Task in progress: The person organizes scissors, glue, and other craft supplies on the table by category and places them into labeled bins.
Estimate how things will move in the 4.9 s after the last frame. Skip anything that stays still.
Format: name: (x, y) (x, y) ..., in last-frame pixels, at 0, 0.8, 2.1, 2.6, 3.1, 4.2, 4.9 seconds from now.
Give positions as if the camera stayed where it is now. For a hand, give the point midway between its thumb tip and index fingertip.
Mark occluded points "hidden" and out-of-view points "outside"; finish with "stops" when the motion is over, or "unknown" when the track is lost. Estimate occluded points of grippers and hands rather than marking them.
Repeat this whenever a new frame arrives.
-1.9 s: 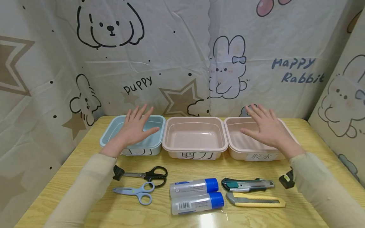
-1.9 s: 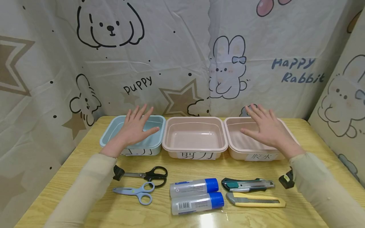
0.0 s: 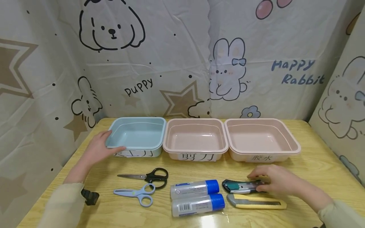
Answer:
green and black utility knife: (247, 187) (245, 184) (188, 148) (163, 139) (145, 134) (138, 143) (140, 144)
right hand: (249, 182) (250, 182) (197, 149) (174, 139) (155, 134) (145, 141) (146, 140)

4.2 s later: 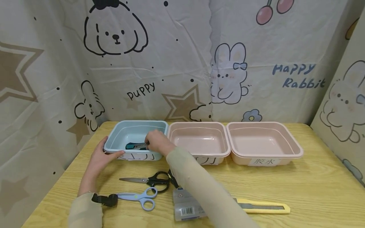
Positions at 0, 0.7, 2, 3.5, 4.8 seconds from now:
yellow utility knife: (259, 206) (259, 206) (259, 206) (257, 204) (207, 163)
right hand: (147, 144) (148, 143) (209, 168) (261, 207) (212, 166)

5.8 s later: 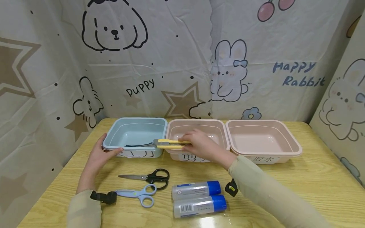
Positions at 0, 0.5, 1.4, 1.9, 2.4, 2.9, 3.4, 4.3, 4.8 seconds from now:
yellow utility knife: (175, 144) (161, 138) (146, 134) (146, 137) (143, 139) stops
right hand: (180, 145) (167, 139) (149, 134) (149, 138) (150, 137) (149, 134) (164, 136) (203, 136) (231, 135)

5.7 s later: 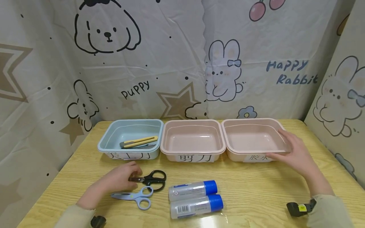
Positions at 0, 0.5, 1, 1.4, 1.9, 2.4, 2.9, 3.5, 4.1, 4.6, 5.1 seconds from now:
black scissors: (144, 180) (144, 177) (153, 168) (165, 151) (180, 138) (193, 137) (196, 141) (196, 145) stops
left hand: (141, 179) (141, 175) (149, 166) (161, 150) (176, 137) (189, 136) (192, 140) (192, 139) (175, 143) (159, 157) (141, 176)
right hand: (271, 140) (283, 140) stops

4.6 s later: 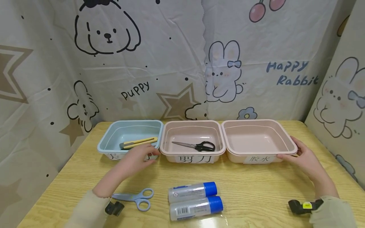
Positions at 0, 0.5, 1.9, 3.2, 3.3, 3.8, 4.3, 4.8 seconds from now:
light blue scissors: (135, 198) (135, 198) (138, 192) (160, 171) (164, 169) (187, 152) (193, 141) (194, 138)
left hand: (159, 158) (140, 177) (134, 189) (155, 169) (160, 167) (180, 150) (188, 140) (189, 137)

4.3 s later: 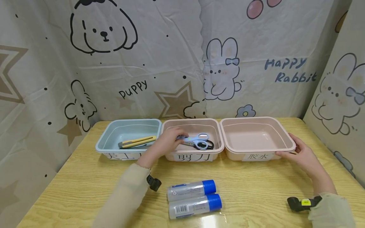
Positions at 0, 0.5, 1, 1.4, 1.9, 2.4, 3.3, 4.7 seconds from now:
clear glue bottle with blue cap: (192, 189) (192, 189) (192, 189) (192, 189) (192, 189) (192, 189) (193, 190) (228, 154)
left hand: (186, 138) (187, 136) (187, 134) (190, 137) (189, 150) (191, 176) (198, 186) (228, 153)

